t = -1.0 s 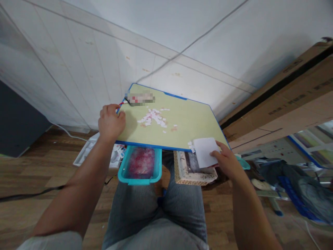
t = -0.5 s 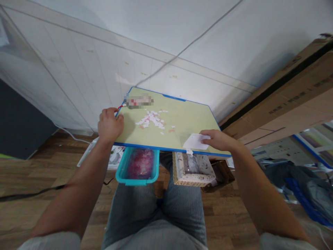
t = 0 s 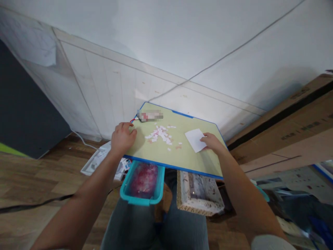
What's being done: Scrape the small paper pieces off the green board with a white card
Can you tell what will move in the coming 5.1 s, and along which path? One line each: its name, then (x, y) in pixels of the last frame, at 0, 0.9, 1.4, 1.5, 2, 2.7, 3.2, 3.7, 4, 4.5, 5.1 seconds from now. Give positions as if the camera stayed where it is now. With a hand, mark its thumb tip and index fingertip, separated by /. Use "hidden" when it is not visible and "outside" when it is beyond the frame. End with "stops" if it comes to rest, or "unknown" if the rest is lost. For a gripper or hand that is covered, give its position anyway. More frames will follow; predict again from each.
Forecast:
white card: (196, 140) (171, 136) (182, 141) (177, 138) (190, 146) (188, 146) (185, 139) (198, 144) (194, 142) (188, 145) (192, 154)
right hand: (201, 140)/(199, 137) (181, 135)/(177, 134) (188, 141)/(183, 140) (185, 140)/(180, 139) (200, 147)/(195, 145) (198, 146)/(193, 143) (191, 139)/(187, 137) (205, 144)/(202, 141) (203, 142)/(200, 139) (197, 144)/(193, 142) (203, 156)/(197, 155)

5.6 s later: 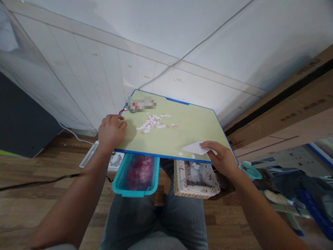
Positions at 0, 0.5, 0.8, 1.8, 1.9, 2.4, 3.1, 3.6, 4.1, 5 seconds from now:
white card: (196, 148) (197, 130) (179, 112) (165, 129) (170, 125) (173, 136) (183, 141) (212, 158) (208, 169) (204, 146)
pile of small paper pieces: (152, 123) (152, 123) (152, 123) (148, 136) (149, 136) (148, 135) stops
right hand: (210, 152)/(203, 148) (205, 134)/(202, 131) (182, 112)/(180, 111) (172, 123)/(168, 120) (177, 124)/(173, 121) (179, 134)/(177, 131) (187, 142)/(188, 139) (218, 159)/(216, 153) (214, 169)/(211, 163) (213, 144)/(209, 139)

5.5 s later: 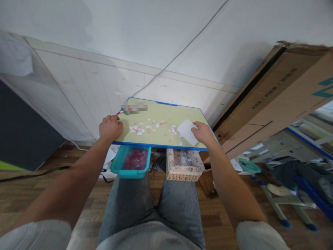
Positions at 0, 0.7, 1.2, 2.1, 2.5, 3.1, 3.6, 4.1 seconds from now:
white card: (188, 132) (186, 133) (164, 135) (158, 119) (157, 129) (152, 141) (193, 131) (169, 128)
right hand: (193, 129)/(191, 125) (192, 130)/(187, 128) (170, 131)/(168, 130) (161, 115)/(160, 114) (163, 126)/(161, 125) (157, 137)/(155, 136) (195, 130)/(195, 128) (171, 127)/(171, 125)

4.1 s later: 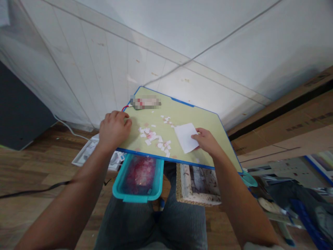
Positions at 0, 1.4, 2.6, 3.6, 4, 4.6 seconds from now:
white card: (187, 138) (206, 149) (201, 144) (212, 146) (212, 148) (209, 140)
right hand: (191, 138)/(190, 135) (210, 147)/(207, 144) (209, 142)/(205, 139) (218, 144)/(215, 142) (219, 147)/(216, 144) (215, 139)/(210, 135)

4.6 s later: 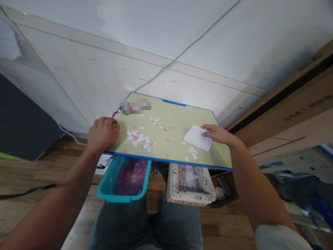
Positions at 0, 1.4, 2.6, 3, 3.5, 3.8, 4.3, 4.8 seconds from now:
white card: (198, 138) (177, 153) (192, 150) (188, 149) (197, 153) (189, 149) (206, 141) (212, 139)
right hand: (203, 135)/(200, 132) (184, 151)/(179, 144) (200, 147)/(196, 143) (196, 147)/(192, 143) (202, 151)/(197, 147) (198, 149)/(195, 144) (214, 142)/(210, 136) (215, 139)/(212, 134)

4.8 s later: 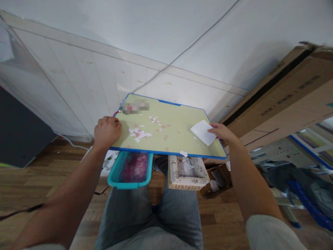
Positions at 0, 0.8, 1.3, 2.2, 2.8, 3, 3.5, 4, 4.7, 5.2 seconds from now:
white card: (204, 133) (186, 122) (169, 131) (143, 127) (143, 125) (138, 119) (132, 125) (129, 122) (140, 112) (193, 140)
pile of small paper pieces: (140, 133) (140, 133) (140, 133) (133, 132) (133, 133) (134, 132) hidden hidden (131, 124) (131, 124)
left hand: (119, 124)/(117, 122) (117, 122)/(117, 121) (117, 122)/(117, 121) (117, 122)/(118, 120) (118, 122)/(117, 121) (117, 123)/(117, 121) (111, 121)/(112, 117) (105, 120)/(103, 115) (102, 120)/(99, 115) (102, 120)/(99, 115)
right hand: (207, 133)/(204, 129) (190, 120)/(189, 118) (172, 128)/(170, 126) (146, 126)/(144, 124) (149, 123)/(147, 121) (143, 118)/(142, 115) (139, 122)/(139, 119) (134, 120)/(135, 117) (145, 112)/(146, 109) (195, 142)/(197, 140)

